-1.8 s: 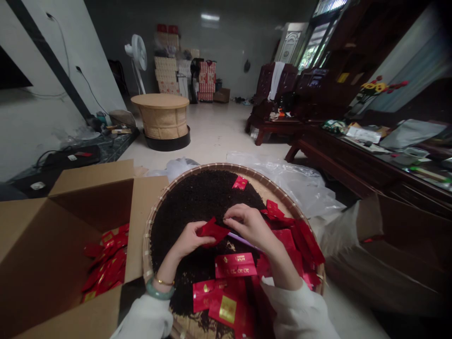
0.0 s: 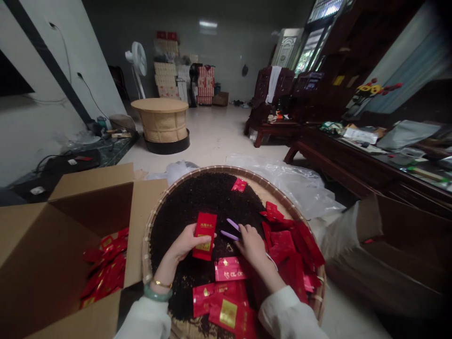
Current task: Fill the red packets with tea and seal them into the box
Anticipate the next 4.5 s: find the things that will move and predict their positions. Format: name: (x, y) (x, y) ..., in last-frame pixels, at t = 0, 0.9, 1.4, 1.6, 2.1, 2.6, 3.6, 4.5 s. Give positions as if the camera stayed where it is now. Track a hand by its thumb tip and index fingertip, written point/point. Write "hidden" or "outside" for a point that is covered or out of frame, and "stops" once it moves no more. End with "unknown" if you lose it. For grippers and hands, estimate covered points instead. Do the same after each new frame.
red tea packet with gold label: (205, 235) (209, 248) (208, 249) (209, 250) (206, 252) stops
purple heat sealer: (235, 233) (221, 228) (222, 229) (222, 229) (217, 231) stops
left hand: (213, 239)/(212, 230) (217, 247)/(216, 238) (217, 246)/(217, 237) (217, 248)/(217, 239) (211, 230)/(211, 225) stops
right hand: (240, 239)/(239, 226) (220, 229)/(216, 230) (220, 233)/(216, 229) (220, 233)/(215, 229) (216, 235)/(212, 233) (211, 234)/(212, 234) stops

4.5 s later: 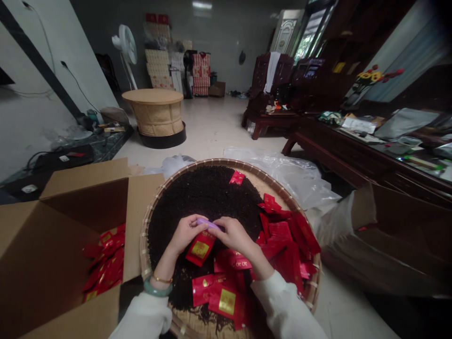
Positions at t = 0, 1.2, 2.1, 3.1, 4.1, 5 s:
red tea packet with gold label: (201, 248) (200, 248) (199, 235) (210, 240) (28, 290) hidden
purple heat sealer: (212, 226) (212, 227) (234, 220) (244, 229) stops
left hand: (208, 224)/(208, 221) (208, 225)/(208, 221) (205, 218)/(201, 220) (211, 227)/(209, 227) (199, 216)/(200, 218) (210, 218)/(198, 199)
right hand: (209, 229)/(209, 230) (208, 229)/(209, 230) (231, 221)/(235, 215) (215, 216)/(214, 222) (185, 227)/(182, 213) (213, 242)/(223, 215)

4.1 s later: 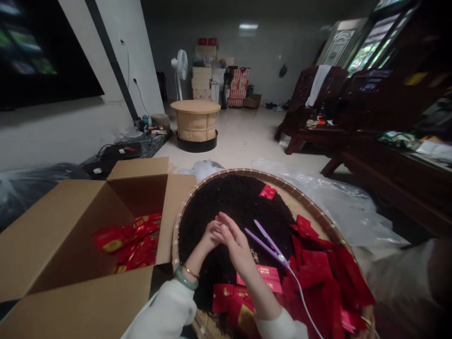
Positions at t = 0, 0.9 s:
left hand: (228, 219)/(229, 221) (238, 223)/(228, 202)
right hand: (220, 224)/(216, 212) (241, 247)/(252, 223)

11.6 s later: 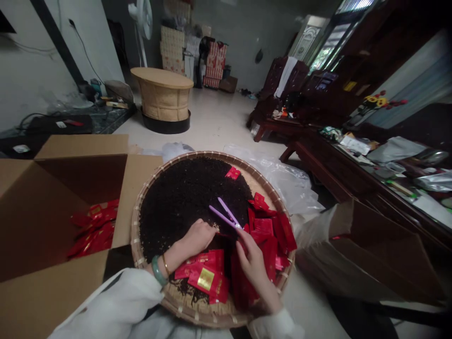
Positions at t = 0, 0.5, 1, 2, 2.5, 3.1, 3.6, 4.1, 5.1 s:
red tea packet with gold label: (223, 235) (201, 223) (200, 226) (203, 228) (202, 232) (205, 226) (206, 226) (195, 214) (189, 204)
left hand: (214, 234)/(214, 237) (197, 216)/(202, 214) (197, 216)/(199, 215) (202, 218)/(201, 218) (204, 221)/(203, 222) (196, 207)/(201, 206) (204, 228)/(206, 208) (194, 218)/(202, 205) (191, 209)/(191, 197)
right hand: (240, 244)/(237, 229) (216, 222)/(214, 207) (212, 222)/(214, 207) (216, 218)/(215, 212) (210, 223)/(211, 226) (208, 224)/(199, 223) (210, 221)/(198, 221) unknown

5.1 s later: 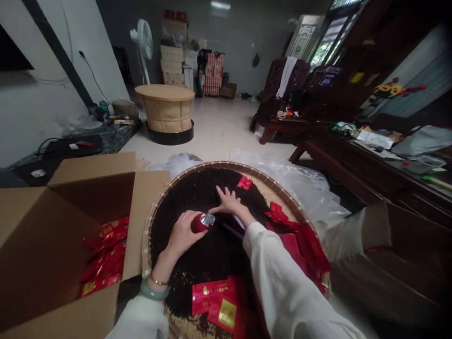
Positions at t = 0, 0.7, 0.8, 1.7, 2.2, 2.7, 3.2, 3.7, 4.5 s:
red tea packet with gold label: (202, 223) (191, 215) (190, 216) (184, 214) (198, 219) (195, 218) (195, 221) (205, 222) (212, 228)
left hand: (205, 229)/(204, 215) (198, 219)/(192, 207) (197, 218)/(190, 206) (193, 215)/(184, 204) (201, 224)/(198, 211) (200, 223)/(195, 210) (202, 223)/(194, 208) (208, 237)/(206, 217) (207, 230)/(210, 225)
right hand: (210, 214)/(215, 188) (198, 216)/(198, 193) (194, 219)/(196, 195) (203, 204)/(202, 202) (228, 190)/(215, 189) (216, 195)/(200, 200) (199, 229)/(198, 217) (214, 216)/(216, 220) (218, 215)/(223, 223)

